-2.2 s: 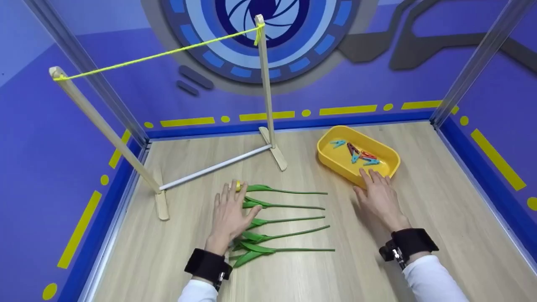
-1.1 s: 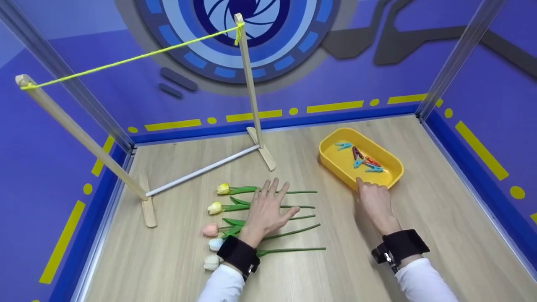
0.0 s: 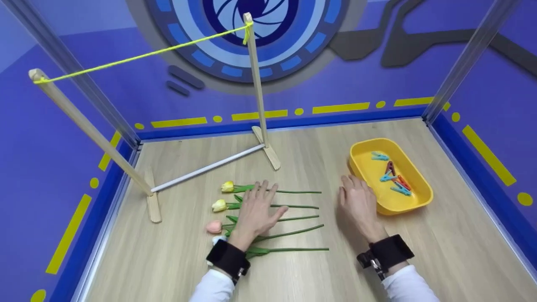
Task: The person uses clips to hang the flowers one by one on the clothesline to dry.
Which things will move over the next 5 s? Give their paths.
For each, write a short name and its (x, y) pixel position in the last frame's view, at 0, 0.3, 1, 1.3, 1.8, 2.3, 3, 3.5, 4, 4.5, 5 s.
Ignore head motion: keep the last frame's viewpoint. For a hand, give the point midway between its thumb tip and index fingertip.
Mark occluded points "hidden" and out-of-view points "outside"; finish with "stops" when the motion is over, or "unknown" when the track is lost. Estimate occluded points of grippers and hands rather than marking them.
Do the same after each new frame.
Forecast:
wooden clothesline rack with yellow string: (209, 168) (209, 168) (209, 168) (209, 168) (212, 166) (230, 162) (252, 161) (252, 161) (260, 162) (267, 162) (270, 162)
left hand: (284, 198) (247, 200) (182, 216) (173, 220) (176, 219) (191, 211) (204, 202) (200, 199) (206, 197) (211, 195) (215, 195)
right hand: (344, 185) (314, 188) (277, 179) (271, 179) (276, 181) (293, 181) (313, 189) (320, 180) (326, 182) (333, 185) (337, 187)

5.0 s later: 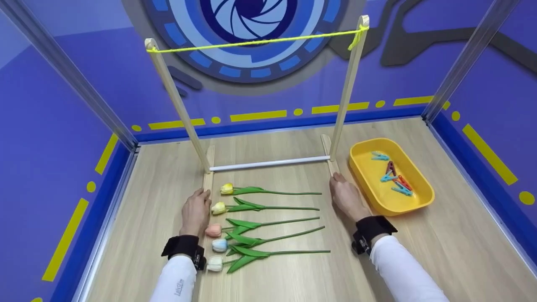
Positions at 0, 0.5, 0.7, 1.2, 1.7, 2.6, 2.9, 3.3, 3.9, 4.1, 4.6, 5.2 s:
light blue clothespin: (388, 177) (388, 177) (388, 177) (388, 177) (385, 180) (382, 182) (382, 183) (382, 182) (380, 183) (377, 177) (352, 174) (315, 194)
left hand: (214, 197) (210, 198) (209, 196) (217, 193) (225, 194) (239, 195) (252, 199) (260, 203) (261, 208) (263, 208) (267, 207) (285, 205)
right hand: (338, 188) (335, 189) (346, 188) (374, 195) (369, 199) (382, 184) (387, 189) (387, 188) (385, 187) (380, 181) (353, 179) (319, 196)

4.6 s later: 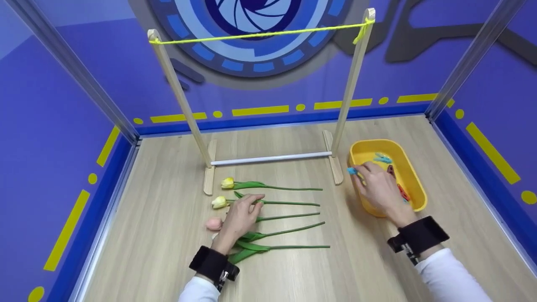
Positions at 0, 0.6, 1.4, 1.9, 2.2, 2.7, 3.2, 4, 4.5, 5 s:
light blue clothespin: (353, 170) (316, 189) (304, 196) (302, 200) (302, 201) (301, 201) (300, 199) (298, 199) (300, 201) (308, 200)
left hand: (267, 202) (286, 200) (301, 199) (303, 201) (303, 201) (303, 203) (297, 201) (295, 203) (295, 205) (287, 199)
right hand: (355, 175) (320, 192) (308, 197) (306, 201) (305, 201) (305, 203) (307, 200) (307, 202) (308, 204) (316, 203)

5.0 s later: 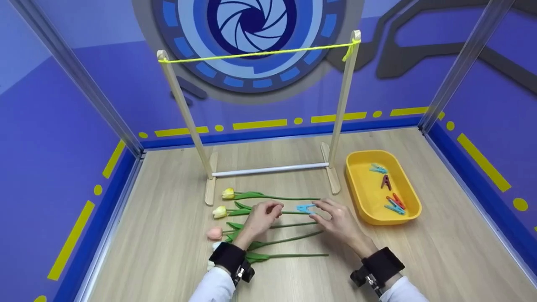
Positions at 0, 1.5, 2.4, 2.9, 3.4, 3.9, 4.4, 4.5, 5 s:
light blue clothespin: (305, 208) (313, 213) (316, 212) (315, 212) (310, 212) stops
yellow tulip: (263, 195) (263, 196) (264, 196) (263, 185) (263, 173) (250, 167) (240, 157) (235, 152) (215, 129)
left hand: (285, 208) (277, 202) (278, 199) (280, 183) (280, 170) (266, 162) (249, 151) (245, 148) (223, 129)
right hand: (314, 212) (323, 218) (325, 219) (324, 219) (319, 216) stops

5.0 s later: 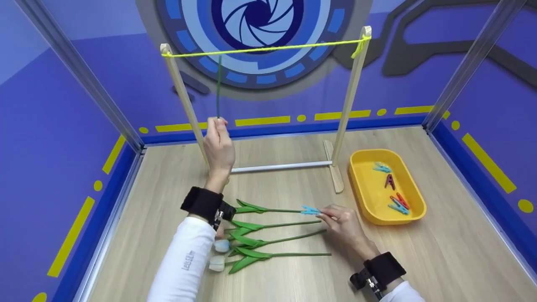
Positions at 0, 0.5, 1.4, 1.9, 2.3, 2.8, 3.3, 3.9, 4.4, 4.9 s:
light blue clothespin: (310, 211) (312, 210) (308, 189) (296, 162) (284, 148) (273, 124) (255, 81) (223, 49) (217, 50) (212, 57)
yellow tulip: (219, 126) (207, 114) (207, 113) (206, 114) (207, 115) (206, 114) (206, 114) (206, 111) (209, 109) (211, 110)
left hand: (227, 126) (216, 116) (215, 113) (215, 115) (215, 116) (215, 116) (215, 116) (215, 113) (218, 112) (220, 114)
right hand: (319, 216) (321, 215) (319, 193) (308, 167) (297, 153) (286, 129) (267, 87) (236, 53) (231, 52) (226, 58)

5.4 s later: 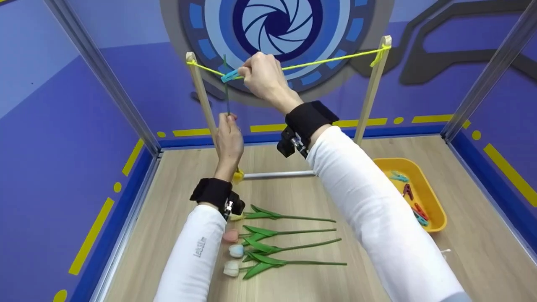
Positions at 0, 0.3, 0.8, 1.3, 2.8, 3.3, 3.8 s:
yellow tulip: (229, 117) (230, 116) (230, 115) (236, 117) (240, 112) stops
left hand: (238, 121) (238, 120) (239, 120) (243, 126) (266, 157) (284, 172) (302, 185)
right hand: (243, 76) (247, 81) (265, 98) (302, 119) (386, 169) (400, 199) (410, 217)

